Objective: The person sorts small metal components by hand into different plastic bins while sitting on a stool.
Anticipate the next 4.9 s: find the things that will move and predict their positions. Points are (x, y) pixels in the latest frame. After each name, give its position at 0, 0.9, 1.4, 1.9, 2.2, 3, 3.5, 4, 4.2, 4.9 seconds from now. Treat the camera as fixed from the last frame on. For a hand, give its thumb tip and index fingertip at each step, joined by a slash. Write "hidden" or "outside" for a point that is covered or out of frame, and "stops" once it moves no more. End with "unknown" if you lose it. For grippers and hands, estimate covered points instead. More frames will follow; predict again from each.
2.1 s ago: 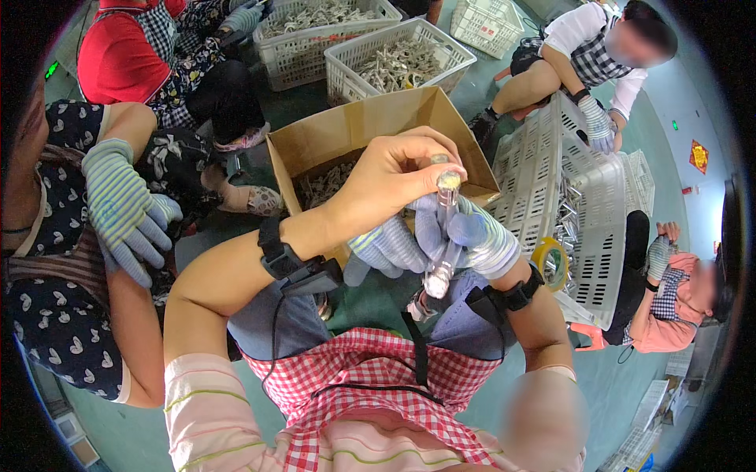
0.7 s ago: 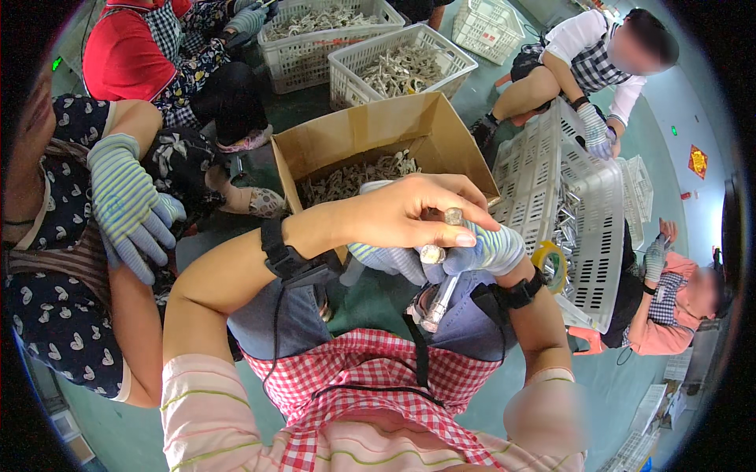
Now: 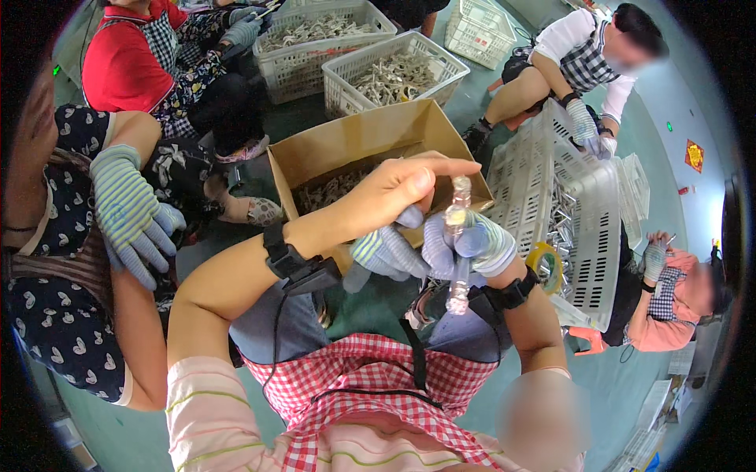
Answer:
bunch of shiny metal tubes: (458, 242) (437, 255) (434, 263) (440, 263) (445, 247) (400, 226) (452, 152) (438, 136) (449, 132) (437, 126)
loose striped work glove: (384, 254) (379, 265) (379, 263) (388, 264) (381, 261) (392, 256) (387, 205) (384, 212) stops
left hand: (430, 170)/(468, 178) (453, 243)/(472, 205) (453, 238)/(468, 229) (464, 237)/(475, 229) (464, 226)/(475, 219) (421, 196)/(428, 187) (379, 103)/(398, 109) (415, 127)/(426, 124) (422, 137)/(427, 123) (426, 148)/(438, 117)
right hand: (464, 239)/(416, 235) (433, 264)/(395, 233) (435, 255)/(398, 228) (434, 253)/(414, 219) (434, 246)/(418, 219) (406, 228)/(396, 238) (452, 153)/(439, 165) (440, 143)/(416, 149) (461, 128)/(427, 137) (439, 131)/(412, 137)

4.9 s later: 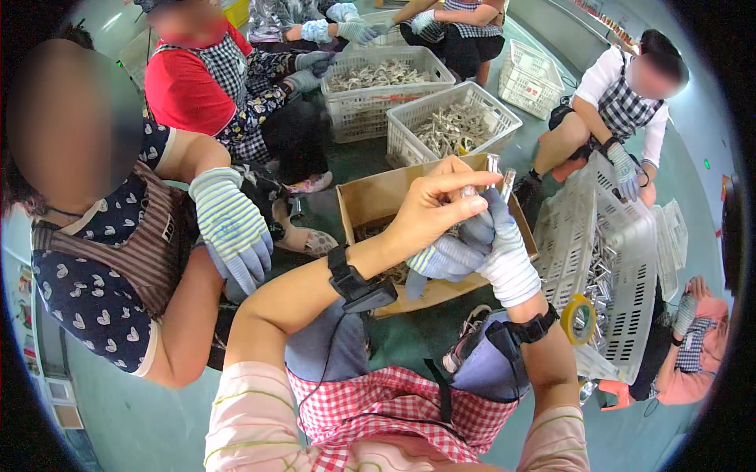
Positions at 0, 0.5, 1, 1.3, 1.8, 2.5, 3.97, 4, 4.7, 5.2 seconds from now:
bunch of shiny metal tubes: (490, 185) (485, 190) (490, 189) (495, 193) (486, 199) (483, 217) (481, 202) (482, 203) (496, 205) (493, 210)
loose striped work glove: (443, 260) (446, 261) (447, 263) (450, 268) (441, 259) (447, 282) (451, 263) (451, 264) (454, 278) (450, 279)
left hand: (481, 206)/(491, 178) (480, 214)/(488, 204) (481, 205)/(489, 202) (487, 207)/(493, 206) (492, 257)/(504, 193) (494, 266)/(500, 247) (460, 193)/(459, 199) (460, 191)/(458, 199) (485, 230)/(496, 215) (492, 249)/(506, 228)
right hand: (492, 189)/(468, 193) (492, 198)/(464, 197) (496, 198)/(462, 193) (496, 201)/(463, 196) (491, 195)/(460, 196) (469, 236)/(460, 225) (477, 195)/(464, 209) (478, 195)/(465, 209) (491, 198)/(478, 203) (484, 206)/(472, 210)

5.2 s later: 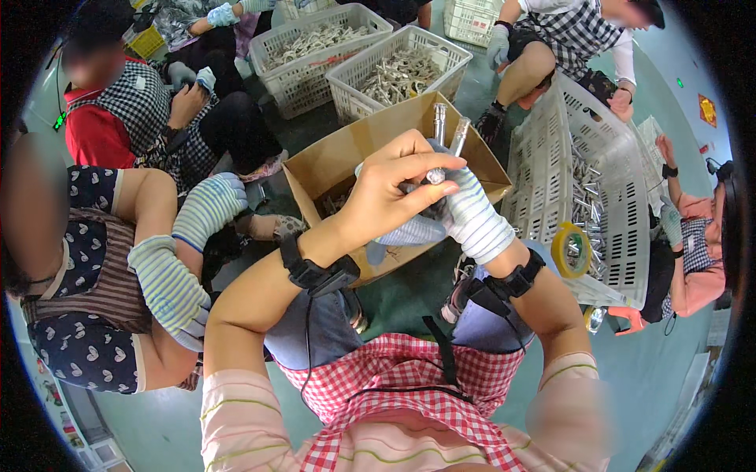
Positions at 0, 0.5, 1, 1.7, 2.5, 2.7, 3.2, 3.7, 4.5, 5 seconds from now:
bunch of shiny metal tubes: (444, 146) (439, 147) (431, 151) (461, 143) (430, 205) (431, 207) (433, 206) (432, 220) (445, 235) (439, 233)
loose striped work glove: (408, 232) (406, 230) (405, 233) (393, 207) (386, 233) (388, 232) (385, 233) (378, 236) (382, 256) (387, 251)
left hand: (450, 189)/(460, 163) (450, 194)/(454, 173) (449, 201)/(442, 184) (398, 127)/(414, 107) (436, 166)/(454, 155) (442, 169)/(458, 156) (452, 217)/(455, 140) (384, 106)/(457, 139) (436, 200)/(456, 200) (446, 194)/(445, 184)
right hand: (437, 144)/(423, 151) (430, 153)/(418, 155) (423, 162)/(412, 165) (448, 134)/(436, 148) (414, 193)/(403, 173) (416, 193)/(408, 167) (423, 202)/(407, 172) (409, 218)/(400, 225) (444, 249)/(423, 266) (423, 247)/(416, 251)

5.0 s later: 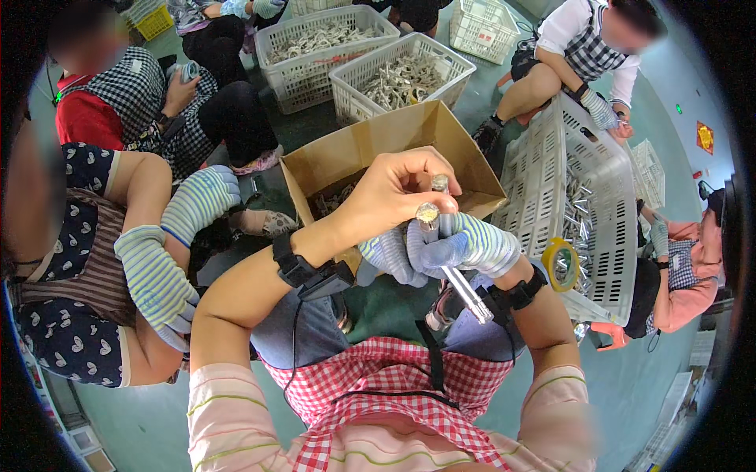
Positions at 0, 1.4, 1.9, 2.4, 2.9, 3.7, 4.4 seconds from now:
bunch of shiny metal tubes: (441, 242) (452, 254) (458, 249) (456, 259) (454, 256) (495, 137) (513, 139)
loose striped work glove: (387, 256) (402, 272) (401, 264) (400, 269) (395, 269) (324, 203) (259, 225)
left hand: (450, 204)/(449, 194) (461, 226)/(452, 224) (431, 160)/(470, 208) (464, 228)/(473, 223) (460, 243)/(476, 225) (342, 116)/(355, 142) (288, 203)/(289, 205)
right hand: (426, 255)/(416, 259) (444, 280)/(431, 284) (456, 266)/(444, 278) (431, 253)/(420, 253) (424, 253)/(414, 235) (486, 129)/(482, 144) (508, 130)/(500, 146)

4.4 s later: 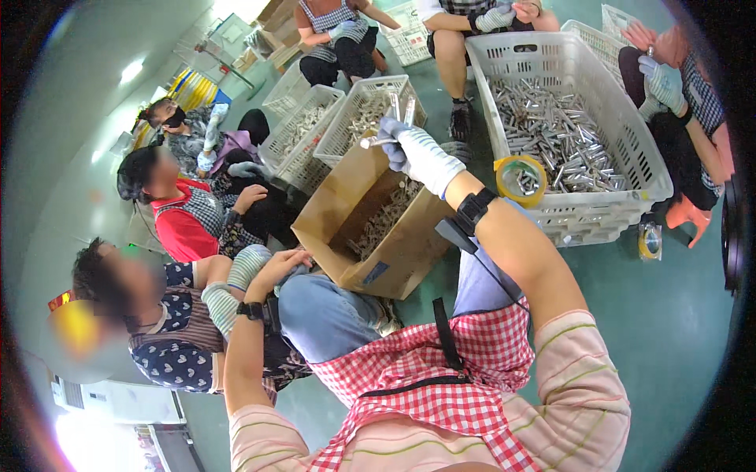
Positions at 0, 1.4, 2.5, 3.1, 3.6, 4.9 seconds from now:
bunch of shiny metal tubes: (392, 122) (599, 167) (684, 252) (643, 210) (642, 189) (556, 194)
loose striped work glove: (289, 274) hidden hidden hidden hidden (514, 241)
green plastic stool: hidden hidden (468, 366) (464, 374) (505, 341) hidden
left hand: (300, 252)/(307, 255) (471, 186)/(457, 182) (473, 350)/(474, 346) (468, 388)/(469, 388) (536, 344)/(539, 348) (549, 198)/(551, 195)
right hand: (383, 120)/(385, 134) (587, 158)/(582, 166) (681, 242)/(666, 229) (637, 206)/(622, 207) (633, 177)/(624, 183) (556, 206)/(546, 206)

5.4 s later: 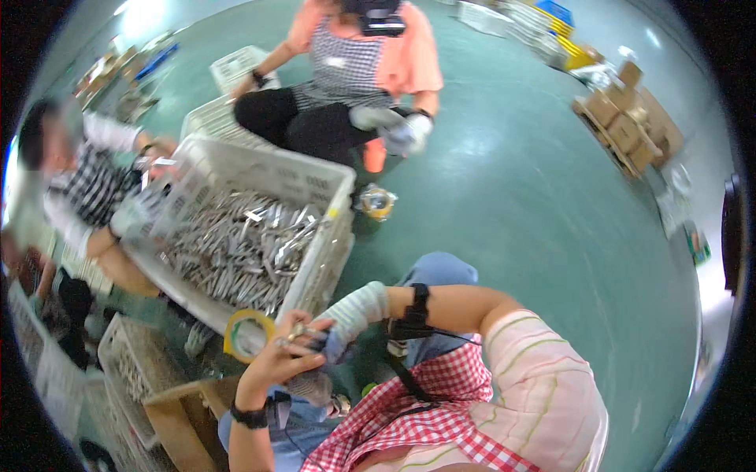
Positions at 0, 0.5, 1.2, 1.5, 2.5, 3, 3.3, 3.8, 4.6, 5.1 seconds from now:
bunch of shiny metal tubes: (301, 339) (291, 309) (300, 295) (294, 304) (297, 315) (301, 309) (295, 290) (237, 170) hidden hidden
loose striped work glove: (307, 386) (311, 366) (307, 363) (304, 365) (309, 373) (308, 374) (309, 369) (320, 380) (297, 349) (260, 315)
left hand: (322, 354)/(314, 325) (311, 322)/(298, 297) (312, 310)/(298, 292) (312, 314)/(297, 301) (319, 324)/(304, 311) (319, 329)/(309, 300) (312, 318)/(297, 292) (337, 326)/(338, 305) (279, 297)/(292, 289) (200, 283)/(207, 270)
right hand: (331, 361)/(306, 357) (313, 341)/(292, 332) (318, 318)/(303, 304) (311, 330)/(301, 324) (318, 340)/(306, 335) (322, 337)/(294, 323) (307, 314)/(294, 312) (237, 167)/(239, 180) (240, 225)/(245, 248) (254, 308)/(246, 297)

